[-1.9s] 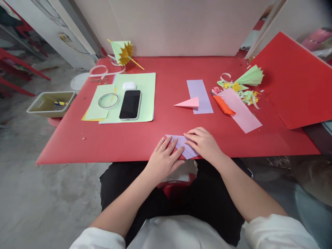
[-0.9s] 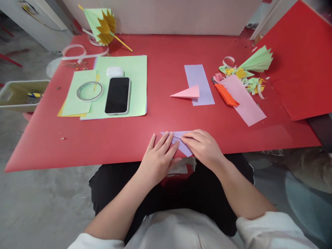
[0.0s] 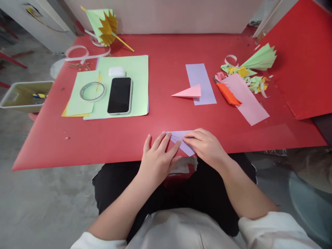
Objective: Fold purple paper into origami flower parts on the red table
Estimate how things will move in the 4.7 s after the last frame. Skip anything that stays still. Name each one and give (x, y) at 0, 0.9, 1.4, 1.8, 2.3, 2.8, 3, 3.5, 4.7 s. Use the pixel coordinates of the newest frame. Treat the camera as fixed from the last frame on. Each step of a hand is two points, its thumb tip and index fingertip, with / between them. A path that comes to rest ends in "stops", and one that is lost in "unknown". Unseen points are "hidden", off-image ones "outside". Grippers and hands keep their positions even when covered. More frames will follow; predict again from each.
left hand: (178, 155)/(180, 142) (179, 161)/(180, 142) (181, 162)/(180, 141) (186, 161)/(182, 138) (187, 162)/(184, 139) (191, 164)/(188, 140) stops

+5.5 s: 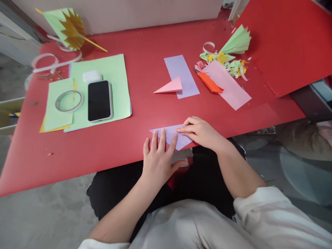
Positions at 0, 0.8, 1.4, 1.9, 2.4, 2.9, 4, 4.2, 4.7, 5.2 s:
right hand: (183, 132)/(176, 131) (182, 132)/(176, 132) (181, 134)/(170, 131) (192, 134)/(182, 132) (187, 133)/(179, 131) (185, 135)/(176, 132) (177, 133)/(173, 134) (174, 133)/(178, 136) (174, 133)/(178, 136) (179, 135)/(171, 133)

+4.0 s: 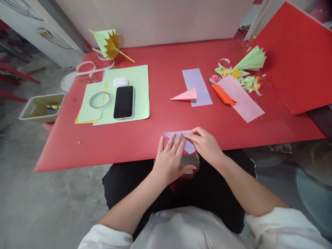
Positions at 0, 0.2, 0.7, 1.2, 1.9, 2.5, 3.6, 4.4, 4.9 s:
folded purple origami paper: (185, 141) (184, 141) (184, 141) (183, 141) (183, 141) (186, 141) (186, 140) (191, 145) (208, 142)
left hand: (196, 166)/(186, 138) (190, 164)/(182, 137) (186, 157)/(173, 132) (184, 157)/(174, 133) (182, 157)/(174, 136) (191, 160)/(186, 139) (178, 152)/(168, 133) (188, 161)/(186, 141) (189, 152)/(183, 127)
right hand: (189, 138)/(184, 138) (186, 137)/(189, 140) (186, 137)/(190, 140) (190, 139)/(182, 137) (189, 140)/(183, 138) (193, 137)/(185, 136) (197, 138)/(191, 137) (191, 168)/(185, 165) (207, 148)/(204, 148)

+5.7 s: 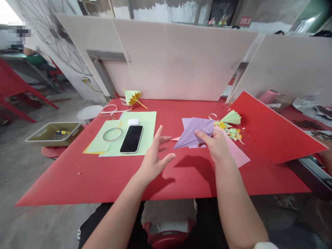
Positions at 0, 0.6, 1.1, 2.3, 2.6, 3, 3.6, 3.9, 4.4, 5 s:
folded purple origami paper: (195, 132) (181, 138) (182, 141) (162, 133) (158, 138) (160, 137) (162, 140) stops
left hand: (176, 154)/(166, 129) (175, 148)/(172, 144) (172, 147)/(174, 144) (165, 144)/(158, 129) (158, 139)/(150, 127) (156, 141)/(157, 131) (169, 150)/(167, 138) (168, 149)/(167, 140) (162, 145)/(161, 138) (170, 152)/(170, 140)
right hand: (195, 131)/(195, 134) (186, 136)/(184, 141) (182, 142)/(181, 144) (166, 148)/(166, 143) (169, 150)/(172, 130) (177, 141)/(178, 139) (173, 151)/(171, 142) (176, 148)/(175, 140) (181, 146)/(181, 141) (177, 152)/(174, 143)

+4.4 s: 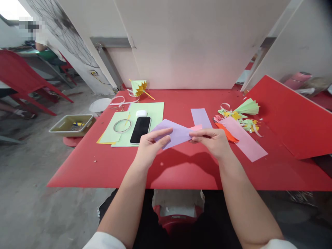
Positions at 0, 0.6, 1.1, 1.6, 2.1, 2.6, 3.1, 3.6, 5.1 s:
folded purple origami paper: (172, 133) (172, 132) (172, 130) (173, 156) (170, 135) (168, 133) (172, 131) (179, 130) (185, 130)
left hand: (171, 137)/(170, 130) (180, 144)/(179, 132) (179, 142)/(179, 134) (175, 145)/(177, 137) (167, 132)/(154, 118) (172, 133)/(144, 115) (171, 134)/(155, 119) (169, 133)/(163, 125) (178, 141)/(178, 126)
right hand: (192, 138)/(191, 133) (187, 144)/(183, 135) (187, 141)/(185, 133) (188, 151)/(184, 148) (181, 140)/(176, 134) (179, 136)/(180, 131) (180, 135)/(183, 128) (187, 131)/(192, 117) (189, 130)/(190, 131)

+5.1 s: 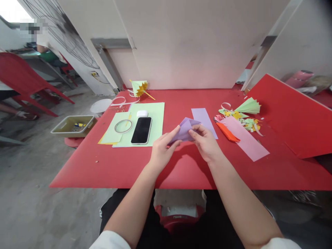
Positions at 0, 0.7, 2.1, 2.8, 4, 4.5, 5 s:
folded purple origami paper: (186, 130) (186, 130) (188, 131) (192, 126) (196, 125) stops
left hand: (180, 141)/(179, 126) (179, 140)/(181, 129) (178, 140)/(178, 125) (180, 141)/(178, 130) stops
right hand: (190, 130)/(191, 130) (187, 132)/(189, 126) (183, 133)/(183, 132) (193, 127)/(193, 125) (197, 126)/(197, 123) (195, 127)/(195, 124) (198, 126)/(198, 122)

